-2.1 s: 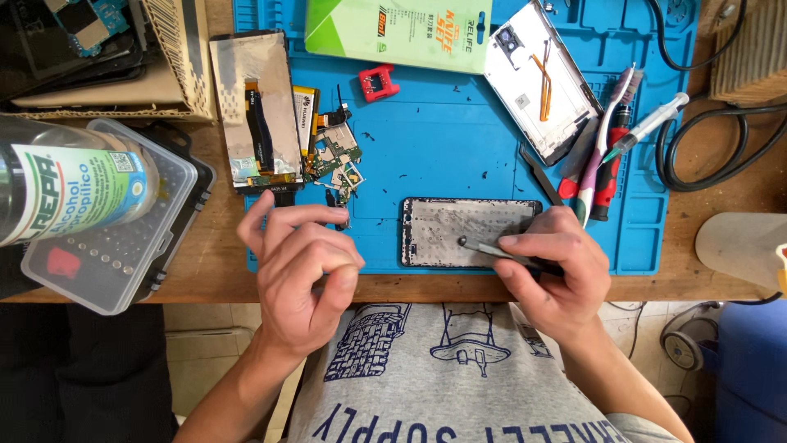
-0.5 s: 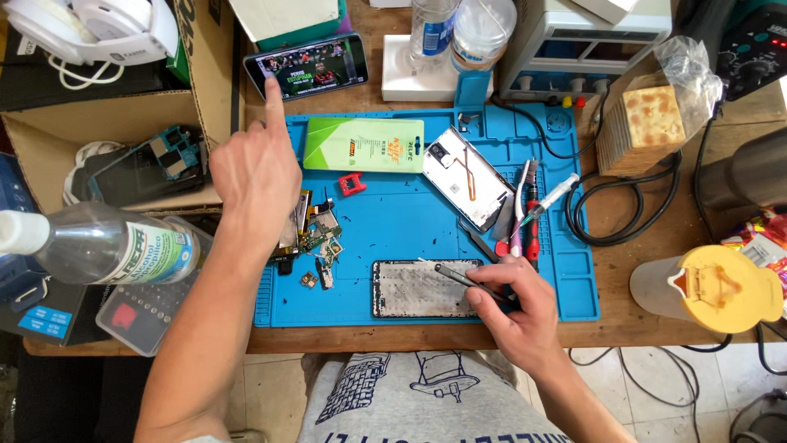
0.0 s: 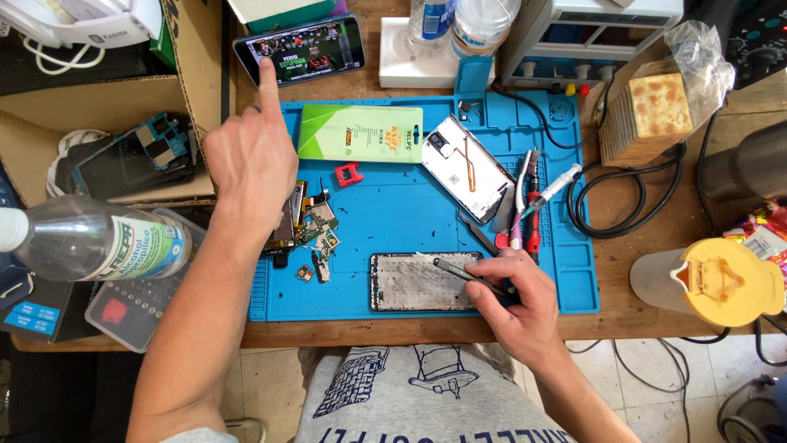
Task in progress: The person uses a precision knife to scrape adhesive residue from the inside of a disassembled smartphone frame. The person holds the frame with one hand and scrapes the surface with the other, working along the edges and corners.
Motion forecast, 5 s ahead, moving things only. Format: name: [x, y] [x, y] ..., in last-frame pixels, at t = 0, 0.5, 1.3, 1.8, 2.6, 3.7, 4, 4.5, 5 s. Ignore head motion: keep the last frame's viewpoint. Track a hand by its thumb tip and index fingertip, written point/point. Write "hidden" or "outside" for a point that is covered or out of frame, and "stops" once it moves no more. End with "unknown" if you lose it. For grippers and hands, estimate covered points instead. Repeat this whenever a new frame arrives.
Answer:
smartphone frame with gray plate and black rim: [425, 282] [425, 282] [425, 282] [425, 282] [425, 282] [420, 279] [408, 264] [382, 275] [380, 290]
precision knife with dark handle: [467, 277] [467, 277] [467, 277] [467, 278] [460, 222] [487, 251] [489, 247] [454, 263] [445, 264]
left hand: [267, 133]/[262, 58] [267, 125]/[261, 55] [263, 123]/[259, 53] [271, 126]/[269, 67] [390, 318]/[376, 233] [343, 264]/[356, 235] [365, 281]/[381, 235] [329, 290]/[354, 226] [344, 283]/[388, 229]
right hand: [470, 285]/[472, 269] [471, 285]/[472, 271] [471, 285]/[472, 271] [471, 285]/[472, 272] [475, 233]/[471, 224] [474, 258]/[469, 259] [472, 262]/[463, 260] [439, 277]/[439, 287] [439, 270]/[441, 253]

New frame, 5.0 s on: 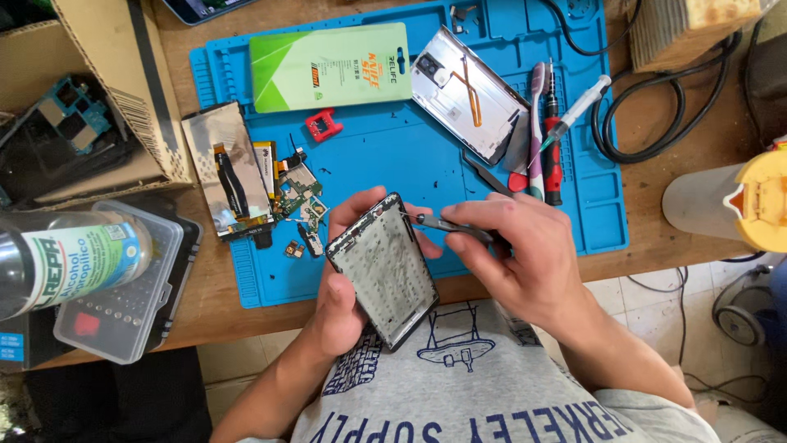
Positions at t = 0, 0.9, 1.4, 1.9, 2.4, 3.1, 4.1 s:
smartphone frame with gray plate and black rim: [382, 271] [392, 266] [392, 267] [407, 268] [419, 266] stops
precision knife with dark handle: [456, 229] [454, 223] [452, 226] [480, 211] [475, 200] [463, 203] [500, 201]
left hand: [338, 283]/[382, 197] [359, 281]/[394, 202] [361, 283]/[395, 203] [399, 304]/[407, 201] [428, 309]/[425, 205] [426, 305]/[424, 201] [435, 304]/[421, 196]
right hand: [450, 237]/[450, 216] [451, 228]/[457, 212] [445, 231]/[453, 213] [434, 239]/[441, 220] [434, 216]/[445, 217] [452, 226]/[456, 221] [436, 228]/[471, 208]

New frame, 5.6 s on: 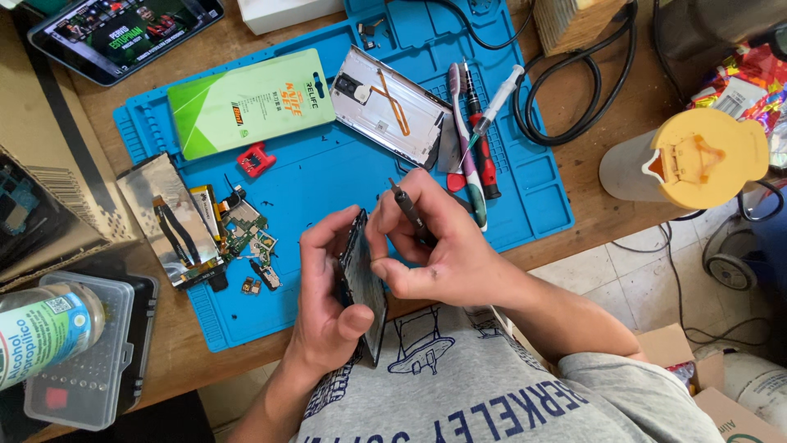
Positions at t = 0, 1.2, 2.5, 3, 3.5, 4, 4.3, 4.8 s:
smartphone frame with gray plate and black rim: [362, 283] [350, 277] [322, 298] [349, 290] [351, 289] [332, 289] [337, 297] [341, 301]
precision knife with dark handle: [411, 214] [417, 241] [430, 208] [392, 238] [386, 242] [392, 239] [398, 226] [392, 235]
left hand: [360, 316]/[353, 213] [339, 300]/[335, 202] [270, 299]/[334, 213] [310, 292]/[337, 204] [316, 288]/[337, 201] [279, 262]/[343, 196] [293, 271]/[352, 217] [297, 277]/[360, 228]
right hand: [372, 266]/[394, 226] [387, 319]/[392, 268] [392, 219]/[390, 205] [361, 251]/[341, 225] [353, 249]/[327, 229] [375, 255]/[355, 232] [405, 229]/[392, 209] [404, 239]/[395, 225]

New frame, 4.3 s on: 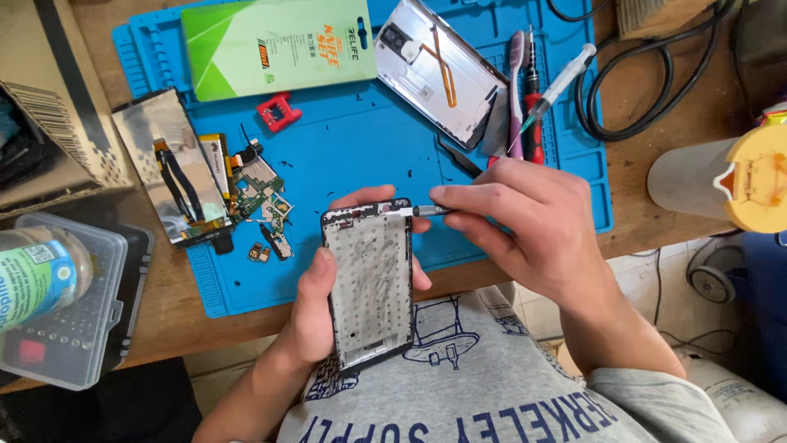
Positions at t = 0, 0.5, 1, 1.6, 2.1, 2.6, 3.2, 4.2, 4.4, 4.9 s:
smartphone frame with gray plate and black rim: [369, 284] [372, 288] [374, 291] [377, 293] [382, 295] [380, 294] [382, 296] [383, 297] [382, 302] [378, 283]
precision knife with dark handle: [443, 212] [436, 221] [430, 224] [433, 226] [431, 227] [440, 224] [426, 231] [417, 230] [436, 220] [405, 177]
left hand: [327, 251]/[390, 194] [330, 258]/[395, 207] [332, 262]/[396, 209] [333, 265]/[399, 212] [340, 268]/[404, 213] [336, 268]/[403, 211] [335, 274]/[404, 214] [335, 277]/[404, 211] [329, 284]/[401, 209] [318, 246]/[413, 230]
right hand: [452, 216]/[438, 191] [450, 228]/[440, 210] [443, 229]/[435, 213] [444, 230]/[439, 215] [440, 235]/[439, 216] [450, 229]/[447, 212] [435, 241]/[435, 219] [423, 238]/[423, 216] [419, 217]/[416, 199] [396, 181]/[392, 178]

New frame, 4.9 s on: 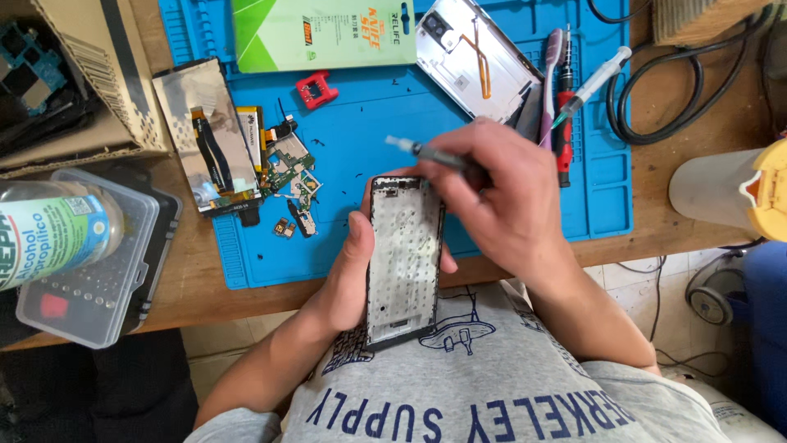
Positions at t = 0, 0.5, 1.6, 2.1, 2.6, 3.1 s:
smartphone frame with gray plate and black rim: [405, 261] [354, 225] [336, 219] [364, 201] [337, 201] [343, 208]
precision knife with dark handle: [440, 158] [479, 220] [484, 222] [494, 194] [494, 217] [441, 194]
left hand: [353, 217]/[438, 214] [279, 190]/[361, 132] [255, 209]/[311, 126] [283, 158]/[359, 91] [265, 168]/[323, 103] [277, 186]/[341, 111]
right hand: [432, 161]/[428, 158] [450, 249]/[463, 232] [482, 224]/[474, 227] [481, 207]/[470, 202] [486, 228]/[487, 216] [420, 199]/[441, 208]

